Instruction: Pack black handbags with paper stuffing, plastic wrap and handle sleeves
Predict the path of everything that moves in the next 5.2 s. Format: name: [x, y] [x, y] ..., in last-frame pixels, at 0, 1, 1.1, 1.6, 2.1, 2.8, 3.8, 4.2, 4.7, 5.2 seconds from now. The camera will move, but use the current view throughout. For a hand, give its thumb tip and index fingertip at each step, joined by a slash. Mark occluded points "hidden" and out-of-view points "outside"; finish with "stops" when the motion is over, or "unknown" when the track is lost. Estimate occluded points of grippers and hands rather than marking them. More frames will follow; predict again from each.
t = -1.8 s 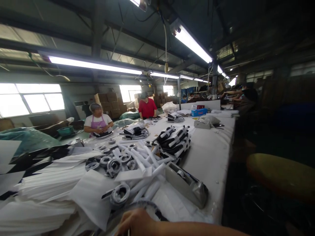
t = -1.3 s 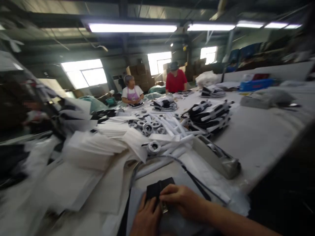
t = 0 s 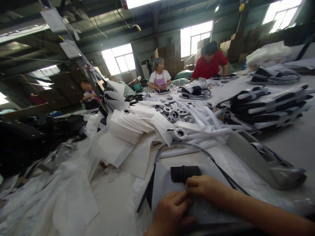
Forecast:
right hand: [191, 194]/[190, 197] [192, 195]/[190, 196] [191, 195]/[188, 195] [192, 191]/[189, 194] [191, 201]/[185, 195] [194, 193]/[189, 194] [193, 189]/[185, 191] [191, 190]/[192, 194] [193, 190]/[193, 194] [182, 189]/[182, 185]

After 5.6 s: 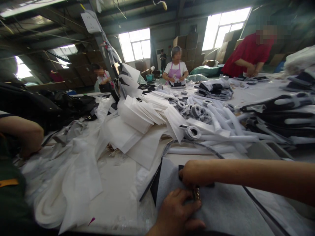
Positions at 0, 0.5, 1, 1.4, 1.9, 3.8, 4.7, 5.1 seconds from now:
left hand: [211, 234]/[202, 203] [211, 235]/[203, 203] [212, 232]/[203, 202] [210, 234]/[203, 203] [211, 233]/[204, 202] [203, 228]/[197, 192] [201, 208]/[201, 198] [208, 207]/[213, 207]
right hand: [189, 190]/[191, 187] [194, 189]/[195, 190] [208, 198]/[206, 201] [199, 190]/[196, 194] [200, 191]/[198, 196] unknown

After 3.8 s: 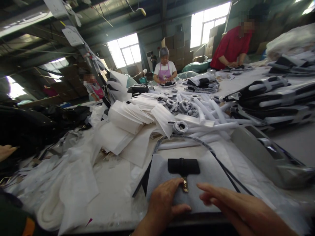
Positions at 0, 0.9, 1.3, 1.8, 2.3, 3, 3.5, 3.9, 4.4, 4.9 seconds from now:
left hand: [191, 212]/[183, 181] [188, 194]/[187, 185] [192, 192]/[198, 191] [190, 190]/[190, 188] [183, 191]/[183, 190] [195, 196]/[196, 188] [187, 189]/[189, 186] [181, 186]/[182, 186] [186, 192]/[188, 189] [185, 193]/[185, 190]

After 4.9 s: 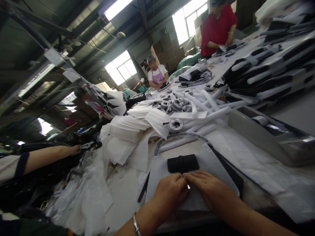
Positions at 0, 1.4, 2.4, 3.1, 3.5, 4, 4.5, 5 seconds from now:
left hand: [186, 190]/[186, 186] [179, 190]/[180, 190] [186, 189]/[188, 188] [185, 190]/[187, 188] [183, 191]/[186, 189] [186, 191]/[185, 183] [190, 191]/[187, 183] [189, 190]/[186, 186]
right hand: [203, 187]/[182, 176] [202, 187]/[183, 177] [202, 188]/[183, 178] [202, 188]/[183, 179] [203, 188]/[182, 179] [204, 186]/[184, 179] [202, 186]/[187, 180] [203, 186]/[187, 180]

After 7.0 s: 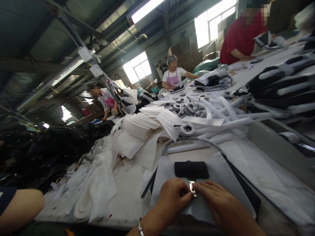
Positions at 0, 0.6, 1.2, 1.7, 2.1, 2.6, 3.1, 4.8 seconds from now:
left hand: [192, 195]/[192, 195] [194, 197]/[195, 195] [193, 197]/[194, 194] [194, 194]/[193, 193] [189, 196]/[190, 196] [198, 221]/[204, 225] unknown

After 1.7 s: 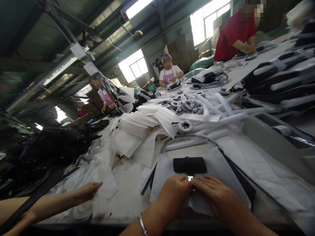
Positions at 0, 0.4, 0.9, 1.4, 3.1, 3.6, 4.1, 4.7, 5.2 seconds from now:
black handbag with gold clasp and white tissue cover: [195, 182] [196, 184] [195, 178] [189, 177] [185, 178] [187, 183] [189, 185] [178, 179] [164, 164]
left hand: [193, 189]/[192, 188] [188, 191]/[189, 191] [197, 213]/[203, 217] unknown
right hand: [209, 190]/[188, 181] [210, 192]/[188, 183] [208, 191]/[189, 183] [212, 192]/[191, 182] [209, 190]/[191, 182] [209, 192]/[189, 183] [210, 191]/[190, 182] [206, 192]/[191, 183] [210, 196]/[193, 176]

